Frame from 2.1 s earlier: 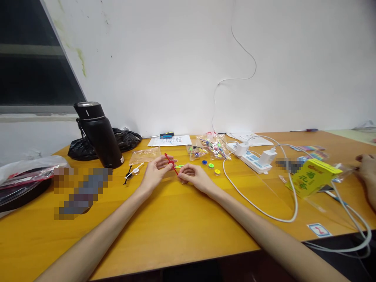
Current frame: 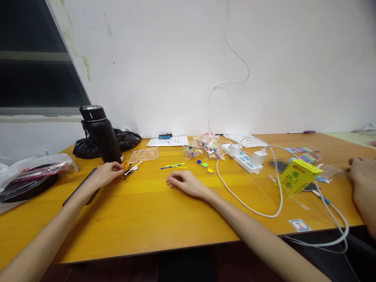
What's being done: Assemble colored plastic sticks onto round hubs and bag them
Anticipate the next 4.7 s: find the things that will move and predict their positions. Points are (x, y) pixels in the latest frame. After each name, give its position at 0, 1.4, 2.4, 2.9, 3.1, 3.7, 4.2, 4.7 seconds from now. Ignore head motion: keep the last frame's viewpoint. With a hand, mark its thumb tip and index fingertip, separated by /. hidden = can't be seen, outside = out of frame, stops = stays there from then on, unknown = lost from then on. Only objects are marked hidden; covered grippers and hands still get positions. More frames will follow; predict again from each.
blue round hub: (199, 162) (191, 161) (155, 164) (158, 166) (159, 167) (159, 166) (160, 167) (162, 161)
left hand: (127, 170)/(124, 171) (167, 165)/(170, 166) (160, 164)/(162, 166) (163, 169)/(164, 169) (164, 169)/(164, 170) (164, 169)/(165, 170) (166, 170)/(167, 171) (166, 164)/(167, 160)
right hand: (168, 179)/(168, 185) (189, 163)/(186, 162) (184, 170)/(180, 171) (184, 170)/(179, 170) (184, 170)/(181, 169) (186, 167)/(185, 169) (178, 173)/(180, 173) (180, 171)/(181, 172)

